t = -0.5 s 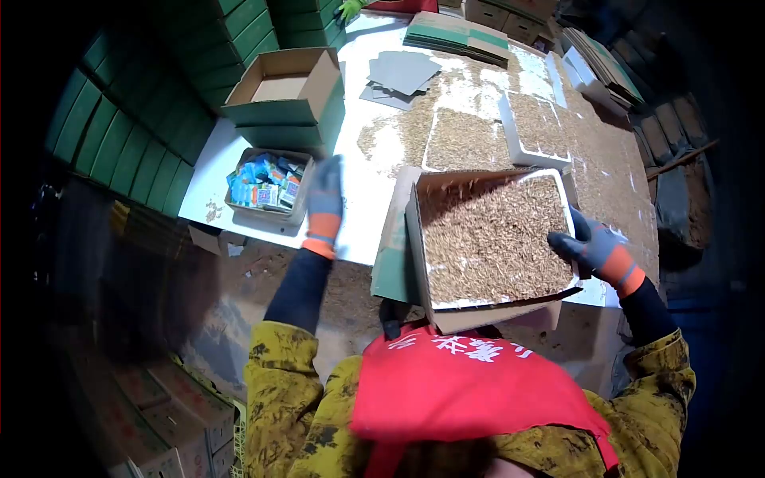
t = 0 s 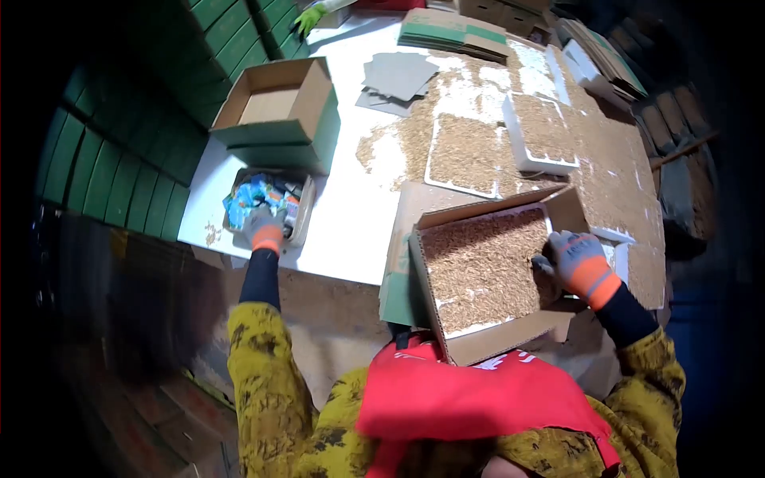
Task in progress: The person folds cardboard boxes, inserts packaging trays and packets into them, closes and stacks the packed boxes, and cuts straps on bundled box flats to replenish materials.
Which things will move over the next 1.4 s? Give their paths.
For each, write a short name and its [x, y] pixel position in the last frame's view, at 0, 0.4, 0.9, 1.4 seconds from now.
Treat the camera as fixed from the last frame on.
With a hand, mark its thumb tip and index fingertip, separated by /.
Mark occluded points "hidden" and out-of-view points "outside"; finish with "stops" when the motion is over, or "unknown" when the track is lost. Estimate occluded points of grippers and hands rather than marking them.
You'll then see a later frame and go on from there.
open green and brown cardboard box: [500, 275] [498, 270] [509, 273] [542, 274]
small blue and white packet: hidden hidden [292, 160] [545, 296]
left hand: [281, 214]/[269, 213] [277, 212]/[267, 213] [274, 182]/[276, 173] [458, 219]/[470, 185]
right hand: [544, 260]/[558, 248] [559, 244]/[559, 222] [573, 258]/[576, 232] [603, 261]/[625, 216]

